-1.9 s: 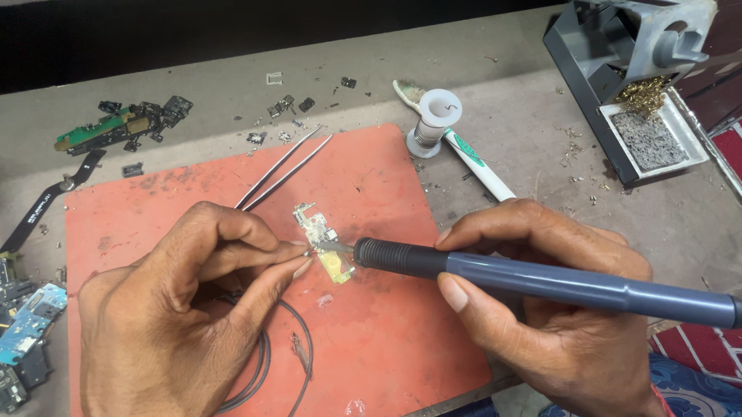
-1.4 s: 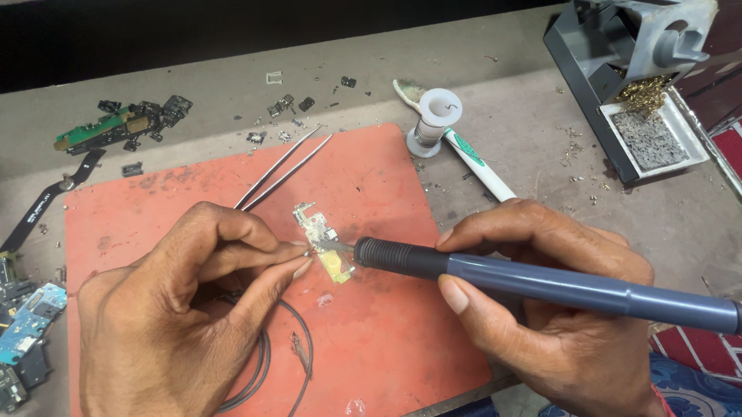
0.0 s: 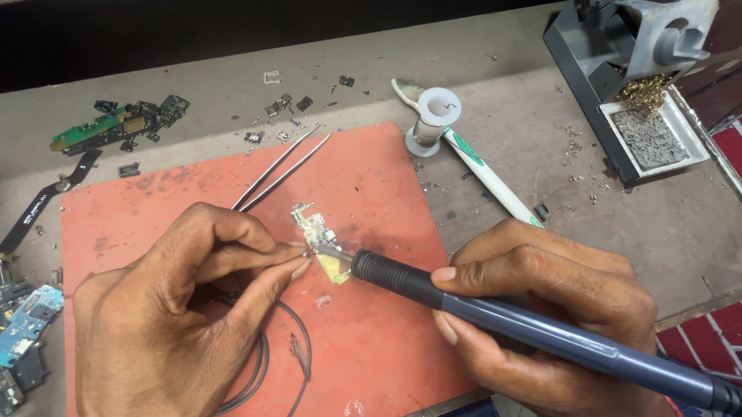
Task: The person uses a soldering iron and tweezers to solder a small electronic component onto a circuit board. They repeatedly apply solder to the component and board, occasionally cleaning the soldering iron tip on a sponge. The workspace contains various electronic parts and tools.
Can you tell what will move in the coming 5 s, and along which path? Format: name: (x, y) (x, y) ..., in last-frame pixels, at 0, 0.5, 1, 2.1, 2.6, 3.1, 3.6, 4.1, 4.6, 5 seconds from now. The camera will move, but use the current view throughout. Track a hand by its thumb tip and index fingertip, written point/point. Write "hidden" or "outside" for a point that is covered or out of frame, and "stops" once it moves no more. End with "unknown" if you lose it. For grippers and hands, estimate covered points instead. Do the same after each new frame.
blue soldering iron: (519, 324) (523, 318) (523, 319) (520, 333) (522, 326) (520, 331) (516, 335) (517, 334) (507, 338) (516, 335)
right hand: (446, 313)/(450, 280) (453, 306)/(463, 264) (449, 308)/(461, 274) (448, 321)/(449, 287) (449, 317)/(452, 279) (445, 317)/(448, 280) (446, 323)/(450, 289) (444, 323)/(448, 285) (454, 337)/(442, 294) (452, 325)/(451, 289)

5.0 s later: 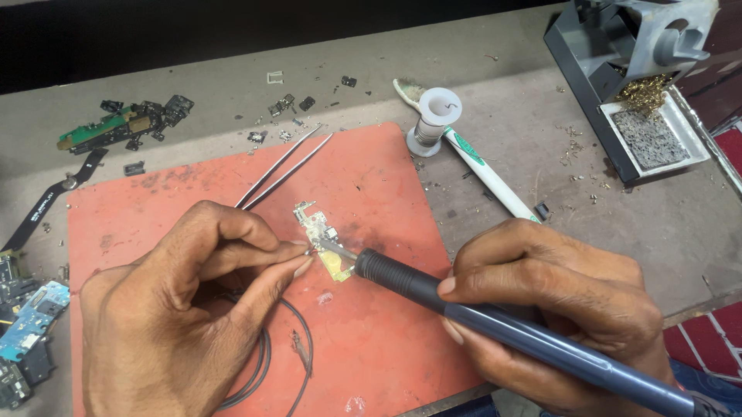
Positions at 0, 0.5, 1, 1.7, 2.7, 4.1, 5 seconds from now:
blue soldering iron: (517, 332) (510, 338) (512, 338) (504, 345) (524, 280) (513, 262) (522, 255)
right hand: (454, 324)/(453, 287) (457, 337)/(446, 298) (467, 338)/(449, 297) (457, 340)/(443, 315) (476, 287)/(469, 250) (480, 267)/(467, 245) (488, 255)/(475, 233)

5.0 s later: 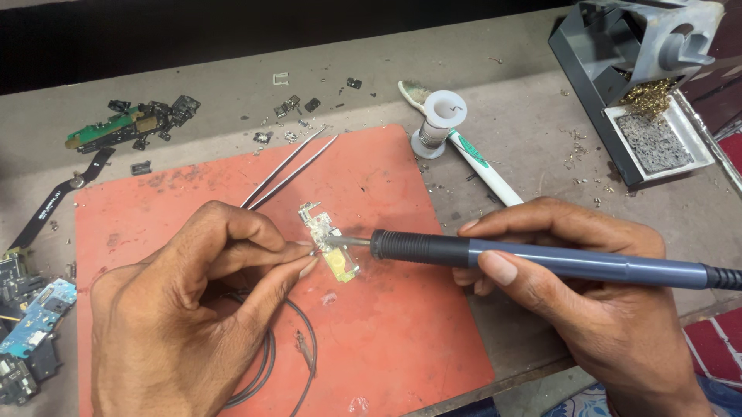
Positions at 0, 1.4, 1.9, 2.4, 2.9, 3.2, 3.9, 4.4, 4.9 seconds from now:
blue soldering iron: (522, 257) (514, 264) (517, 273) (526, 259) (525, 239) (515, 238) (539, 233) (585, 221) (679, 200)
left hand: (295, 262)/(271, 249) (296, 263)/(272, 250) (296, 265)/(275, 250) (298, 263)/(273, 249) (299, 270)/(277, 249) (299, 264)/(274, 247) (300, 260)/(274, 231) (302, 261)/(278, 220) (349, 255)/(332, 208)
right hand: (488, 258)/(475, 236) (480, 274)/(467, 249) (478, 277)/(469, 247) (461, 261)/(457, 237) (459, 252)/(453, 231) (466, 249)/(456, 230) (488, 242)/(488, 208) (551, 219)/(532, 190) (643, 197)/(606, 155)

